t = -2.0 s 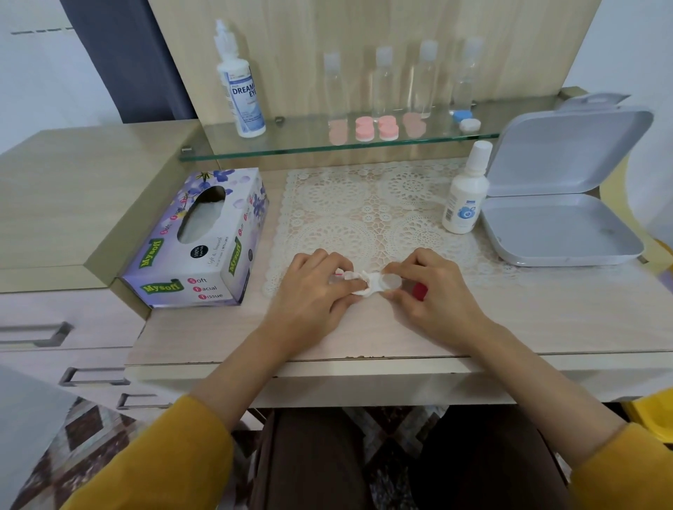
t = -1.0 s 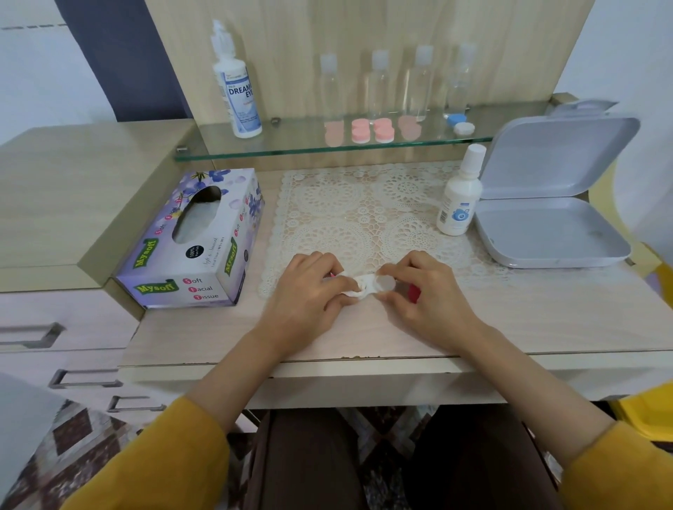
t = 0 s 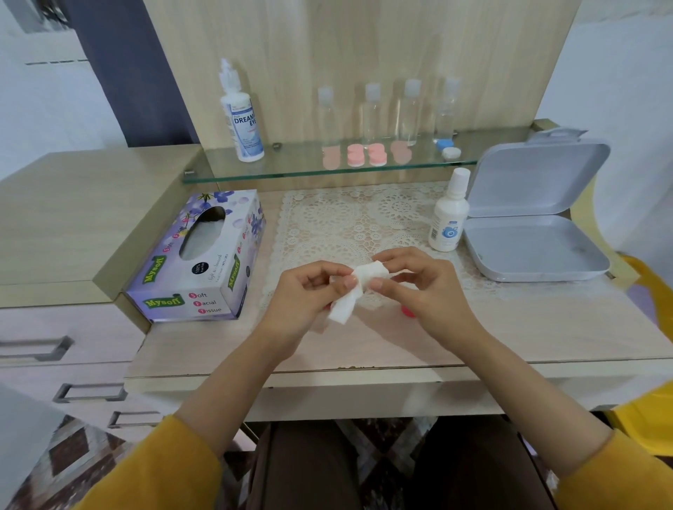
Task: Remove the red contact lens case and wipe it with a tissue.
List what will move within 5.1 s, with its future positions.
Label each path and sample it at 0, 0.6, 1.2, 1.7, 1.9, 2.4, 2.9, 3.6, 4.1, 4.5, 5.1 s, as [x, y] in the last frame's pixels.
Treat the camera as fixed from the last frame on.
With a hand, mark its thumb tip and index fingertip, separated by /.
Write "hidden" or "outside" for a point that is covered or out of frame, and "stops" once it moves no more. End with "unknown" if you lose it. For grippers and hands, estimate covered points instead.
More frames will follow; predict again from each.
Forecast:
white contact lens case base: [363, 276] [359, 282] [360, 286] [355, 291] [357, 294] [362, 295] [361, 296] [364, 299] [366, 261] [379, 271] [375, 260]
white tissue: [354, 289] [395, 275] [392, 286] [379, 292] [378, 296] [386, 303] [388, 304] [391, 307] [386, 302] [382, 287] [380, 293]
left hand: [356, 281]/[358, 276] [366, 294]/[358, 270] [365, 299]/[360, 273] [361, 303]/[356, 280] [364, 306]/[360, 284] [368, 306]/[363, 284] [365, 306]/[363, 285] [367, 308]/[366, 287] [359, 267]/[358, 264] [365, 272]/[367, 275] [360, 283]/[349, 273]
right hand: [363, 280]/[371, 273] [391, 268]/[391, 266] [383, 287]/[387, 279] [374, 305]/[374, 290] [378, 307]/[377, 300] [386, 300]/[381, 300] [391, 297]/[383, 297] [383, 304]/[386, 301] [379, 299]/[378, 295] [377, 293]/[373, 283] [386, 281]/[387, 264]

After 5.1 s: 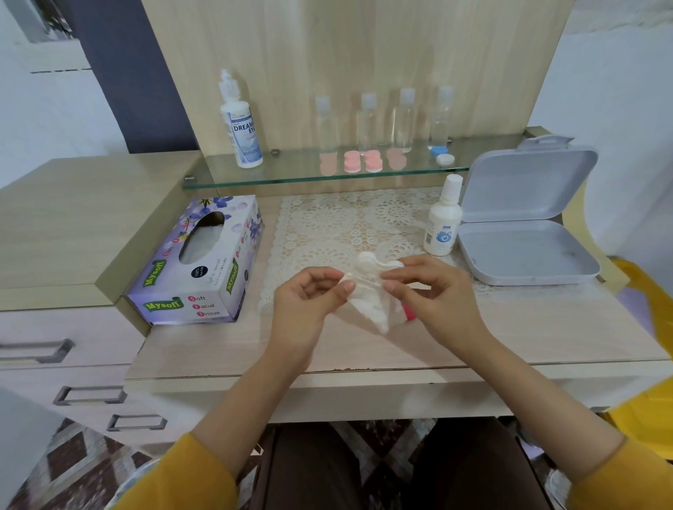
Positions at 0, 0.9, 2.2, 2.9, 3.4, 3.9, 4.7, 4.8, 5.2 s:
white contact lens case base: [369, 264] [377, 289] [382, 271] [360, 272] [370, 283] [365, 281] [367, 286] stops
white tissue: [374, 297] [350, 315] [350, 324] [398, 305] [403, 307] [400, 305] [394, 308] [393, 307] [405, 309]
left hand: [355, 286]/[344, 277] [361, 276]/[368, 269] [376, 282]/[373, 258] [357, 273]/[359, 258] [363, 280]/[368, 267] [358, 277]/[364, 267] [362, 281]/[366, 270] [363, 285]/[367, 273] [360, 281]/[368, 283]
right hand: [381, 285]/[381, 268] [385, 291]/[380, 281] [356, 301]/[363, 276] [388, 282]/[400, 284] [386, 278]/[405, 275] [380, 281]/[386, 275] [373, 297]/[387, 285] [374, 286]/[397, 290] [389, 288]/[385, 271]

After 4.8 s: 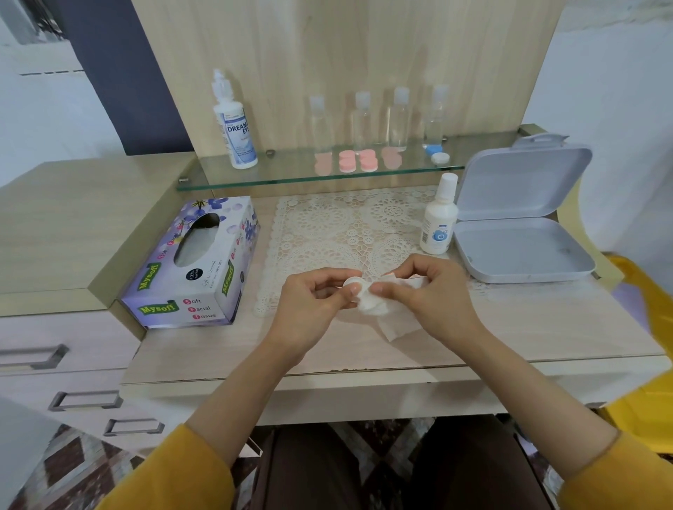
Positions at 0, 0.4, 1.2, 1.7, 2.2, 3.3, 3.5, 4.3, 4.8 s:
white tissue: [390, 307] [402, 309] [408, 302] [382, 308] [327, 307] outside outside stops
left hand: [360, 286]/[364, 273] [357, 282]/[364, 284] [358, 303]/[355, 285] [358, 298]/[362, 292] [298, 306]/[297, 303] outside outside outside [139, 429]/[142, 402]
right hand: [371, 286]/[393, 290] [386, 288]/[381, 271] [405, 280]/[400, 288] [380, 283]/[379, 290] [315, 328]/[312, 301] outside outside/[141, 500] outside [174, 382]/[191, 343]

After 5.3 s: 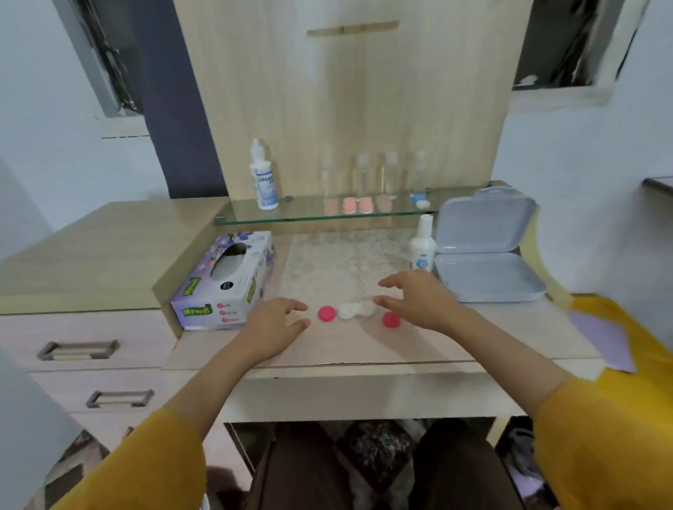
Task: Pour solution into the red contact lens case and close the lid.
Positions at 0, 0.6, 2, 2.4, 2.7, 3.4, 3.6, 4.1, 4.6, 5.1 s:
small white solution bottle: [423, 251] [423, 251] [406, 285] [406, 286] [407, 287] [405, 285] [405, 285] [400, 277] [381, 291] [378, 287]
white bottle cap: [426, 224] [426, 224] [409, 256] [409, 254] [409, 253] [339, 274] [307, 289] [302, 295] stops
left hand: [309, 315]/[307, 302] [322, 323]/[320, 300] [405, 249]/[430, 239] [408, 247]/[430, 237] [407, 250]/[430, 236] [346, 278]/[341, 265] [314, 291]/[310, 281] [354, 310]/[345, 290] [352, 317]/[348, 304] [349, 316]/[347, 307]
right hand: [372, 295]/[378, 279] [425, 261]/[442, 252] [396, 287]/[405, 273] [396, 286]/[403, 269] [396, 287]/[401, 270] [394, 295]/[407, 273] [393, 295]/[408, 273] [390, 289]/[396, 261] [399, 300]/[375, 278] [396, 295]/[371, 274]

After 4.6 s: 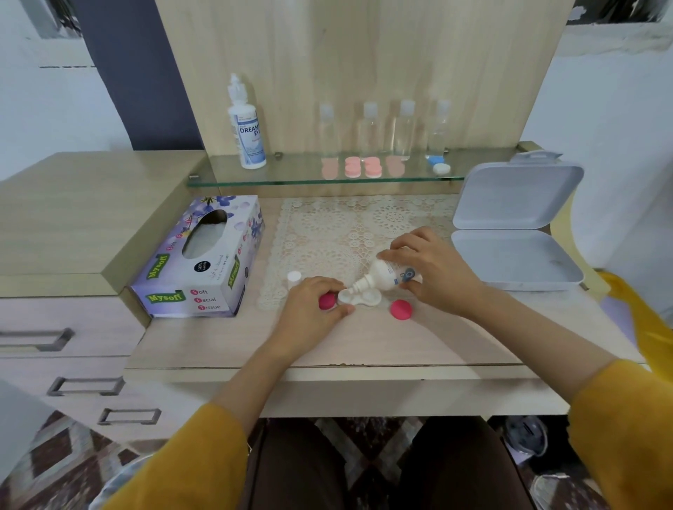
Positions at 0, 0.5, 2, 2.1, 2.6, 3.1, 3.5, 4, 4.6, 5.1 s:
small white solution bottle: [388, 274] [385, 270] [413, 271] [411, 271] [408, 269] [408, 267] [410, 271] [422, 262] [427, 272] [430, 271]
white bottle cap: [294, 279] [294, 279] [294, 279] [294, 279] [294, 279] [294, 279] [294, 279] [311, 266] [332, 250] [437, 212]
left hand: [353, 305]/[348, 290] [350, 304]/[347, 293] [350, 304]/[347, 288] [350, 305]/[347, 285] [350, 303]/[346, 284] [350, 303]/[347, 286] [351, 302]/[348, 286] [326, 282]/[326, 269] [341, 254]/[334, 239] [442, 221]/[445, 200]
right hand: [408, 285]/[382, 259] [406, 279]/[377, 254] [425, 276]/[398, 246] [424, 276]/[397, 246] [427, 279]/[400, 254] [417, 261]/[390, 242] [415, 273]/[396, 242] [415, 276]/[420, 245] [419, 285]/[435, 247] [418, 282]/[436, 245]

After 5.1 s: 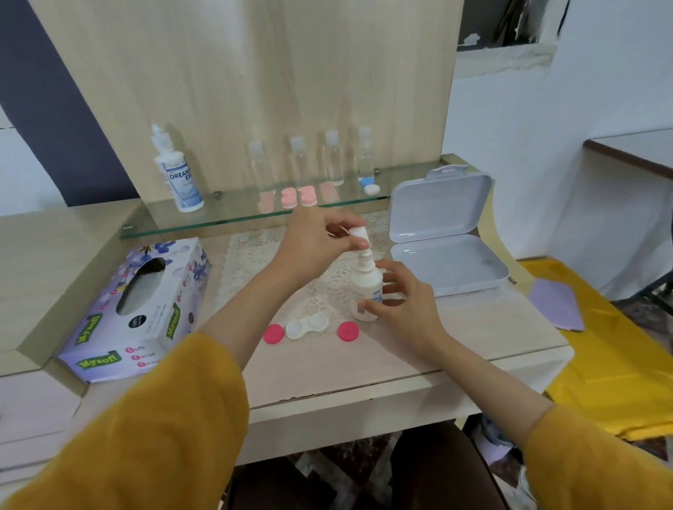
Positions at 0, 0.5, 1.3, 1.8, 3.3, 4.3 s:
red lens case lid: [273, 333] [273, 333] [273, 333] [273, 333] [270, 334] [291, 332]
small white solution bottle: [367, 290] [366, 290] [366, 290] [366, 290] [365, 253] [365, 253]
white bottle cap: [359, 236] [365, 255] [365, 252] [365, 253] [367, 219] [367, 219]
left hand: [366, 243]/[367, 223] [363, 257]/[388, 242] [368, 261]/[384, 239] [354, 242]/[356, 224] [280, 338]/[283, 322] [308, 340]/[300, 308]
right hand: [358, 303]/[369, 264] [359, 303]/[371, 264] [358, 303]/[369, 265] [359, 302]/[366, 260] [311, 331]/[315, 301] [306, 332]/[308, 320]

